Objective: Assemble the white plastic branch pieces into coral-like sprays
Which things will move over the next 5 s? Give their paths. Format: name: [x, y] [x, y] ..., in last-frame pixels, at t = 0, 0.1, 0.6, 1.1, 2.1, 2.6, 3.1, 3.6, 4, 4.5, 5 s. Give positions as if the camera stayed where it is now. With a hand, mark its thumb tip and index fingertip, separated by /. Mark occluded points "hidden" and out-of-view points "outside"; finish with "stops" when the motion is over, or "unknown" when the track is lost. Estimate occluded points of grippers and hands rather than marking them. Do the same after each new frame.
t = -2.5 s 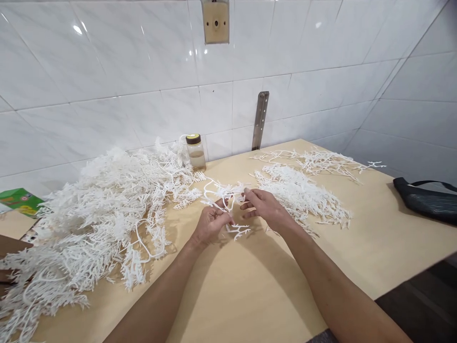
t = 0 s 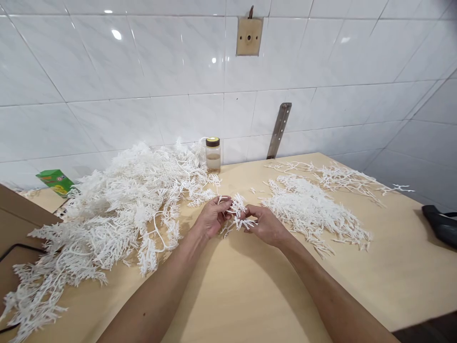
left hand: [234, 203]/[230, 200] [233, 201]/[230, 201] [236, 206]/[231, 202] [236, 206]/[233, 202] [234, 200]/[235, 206] [245, 215]/[241, 214] [240, 216]/[242, 214] [240, 215]/[243, 211] [245, 219]/[246, 210] [244, 214]/[243, 208] [243, 212]/[244, 207]
right hand: [246, 227]/[242, 222] [246, 228]/[241, 223] [243, 229]/[238, 226] [263, 210]/[257, 209] [251, 207]/[254, 209] [251, 203]/[252, 207] [248, 205]/[249, 210] [248, 204]/[249, 209] stops

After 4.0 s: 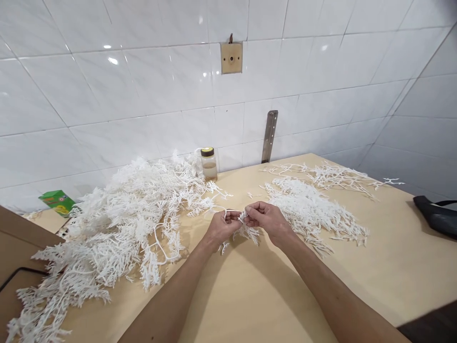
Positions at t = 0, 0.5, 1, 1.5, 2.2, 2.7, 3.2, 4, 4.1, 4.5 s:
left hand: [243, 224]/[243, 216] [242, 220]/[241, 214] [241, 218]/[242, 213] [240, 216]/[238, 216] [242, 214]/[235, 219] [237, 216]/[232, 221] [240, 217]/[234, 223] [243, 219]/[241, 221] stops
right hand: [244, 208]/[247, 212] [243, 210]/[246, 213] [245, 207]/[246, 213] [242, 209]/[242, 213] [244, 209]/[245, 213] [247, 212]/[244, 216] [264, 204]/[262, 201] [247, 215]/[243, 217] stops

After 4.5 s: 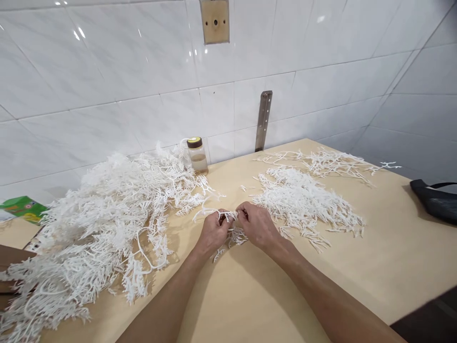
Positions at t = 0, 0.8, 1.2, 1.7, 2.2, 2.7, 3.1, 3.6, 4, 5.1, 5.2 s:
left hand: [234, 218]/[233, 221] [237, 219]/[234, 223] [237, 219]/[234, 225] [234, 218]/[233, 224] [231, 218]/[231, 223] [235, 223]/[234, 231] [237, 229]/[229, 235] [237, 223]/[227, 232] [237, 215]/[230, 225] [235, 219]/[228, 226] [234, 220]/[228, 226]
right hand: [242, 212]/[238, 215] [254, 203]/[252, 205] [243, 215]/[239, 219] [240, 213]/[237, 217] [252, 204]/[250, 207] [237, 210]/[236, 211] [233, 217]/[232, 222] [226, 211]/[227, 216] [234, 204]/[234, 207] [231, 210]/[235, 217] [232, 210]/[235, 218]

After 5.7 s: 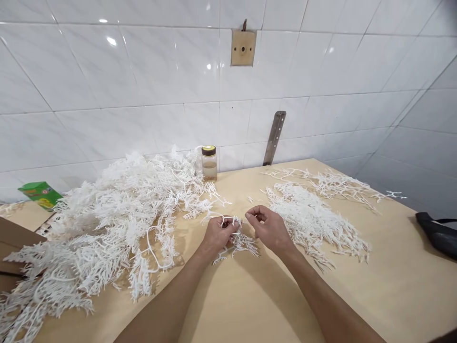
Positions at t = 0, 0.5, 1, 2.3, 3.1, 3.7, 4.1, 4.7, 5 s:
left hand: [243, 223]/[237, 228] [242, 223]/[237, 230] [243, 225]/[235, 234] [241, 230]/[235, 237] [241, 227]/[236, 233] [243, 227]/[239, 233] [243, 230]/[238, 238] [241, 222]/[242, 235] [237, 224]/[240, 231]
right hand: [246, 215]/[248, 219] [244, 221]/[242, 224] [245, 223]/[243, 228] [247, 225]/[244, 230] [246, 219]/[245, 226] [250, 218]/[250, 224] [246, 226]/[241, 230] [247, 224]/[243, 230] [247, 222]/[245, 226]

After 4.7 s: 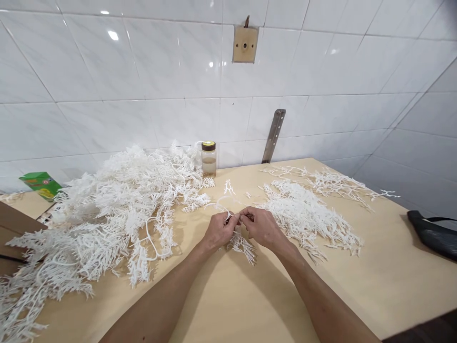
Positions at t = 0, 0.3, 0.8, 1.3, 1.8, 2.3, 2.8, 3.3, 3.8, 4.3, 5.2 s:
white plastic branch spray: [237, 229] [238, 228] [238, 227] [237, 227] [237, 226] [236, 227] [234, 225] stops
left hand: [238, 215]/[238, 227] [234, 217]/[236, 224] [244, 221]/[239, 221] [243, 219]/[239, 219] [241, 223]/[239, 222] [240, 218]/[239, 224] [239, 212]/[237, 212] [235, 208]/[233, 209] [232, 207]/[231, 207] [225, 200]/[227, 211] [234, 215]/[231, 209]
right hand: [244, 217]/[239, 223] [244, 215]/[241, 219] [243, 213]/[240, 217] [240, 213]/[238, 218] [244, 214]/[240, 219] [244, 214]/[241, 220] [262, 207]/[260, 206] [244, 211]/[244, 216] [244, 215]/[246, 218] [249, 208]/[254, 211] [242, 211]/[247, 216]

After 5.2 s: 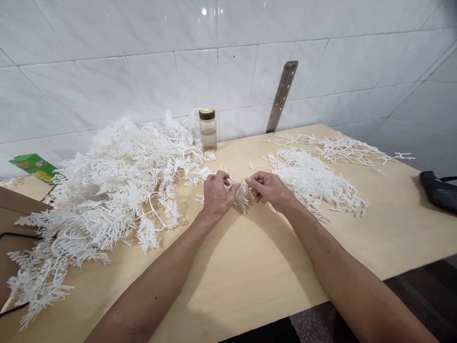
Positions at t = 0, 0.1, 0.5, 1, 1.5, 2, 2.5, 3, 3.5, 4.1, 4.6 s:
white plastic branch spray: [239, 192] [240, 192] [239, 195] [239, 198] [239, 199] [237, 196] [239, 200] [240, 202] [238, 197] stops
left hand: [237, 186]/[233, 180] [237, 186]/[232, 180] [236, 188]/[237, 189] [236, 188]/[237, 189] [237, 190]/[236, 191] [235, 186]/[233, 191] [237, 190]/[235, 196] [237, 192]/[234, 199] [236, 187]/[236, 190] [238, 190]/[235, 195] [236, 189]/[234, 194]
right hand: [245, 180]/[251, 186] [245, 180]/[250, 186] [243, 183]/[250, 188] [243, 187]/[247, 191] [242, 188]/[246, 192] [246, 185]/[248, 190] [245, 188]/[245, 192] [250, 187]/[248, 190] [264, 177]/[260, 178] [244, 187]/[242, 190] [273, 175]/[269, 173]

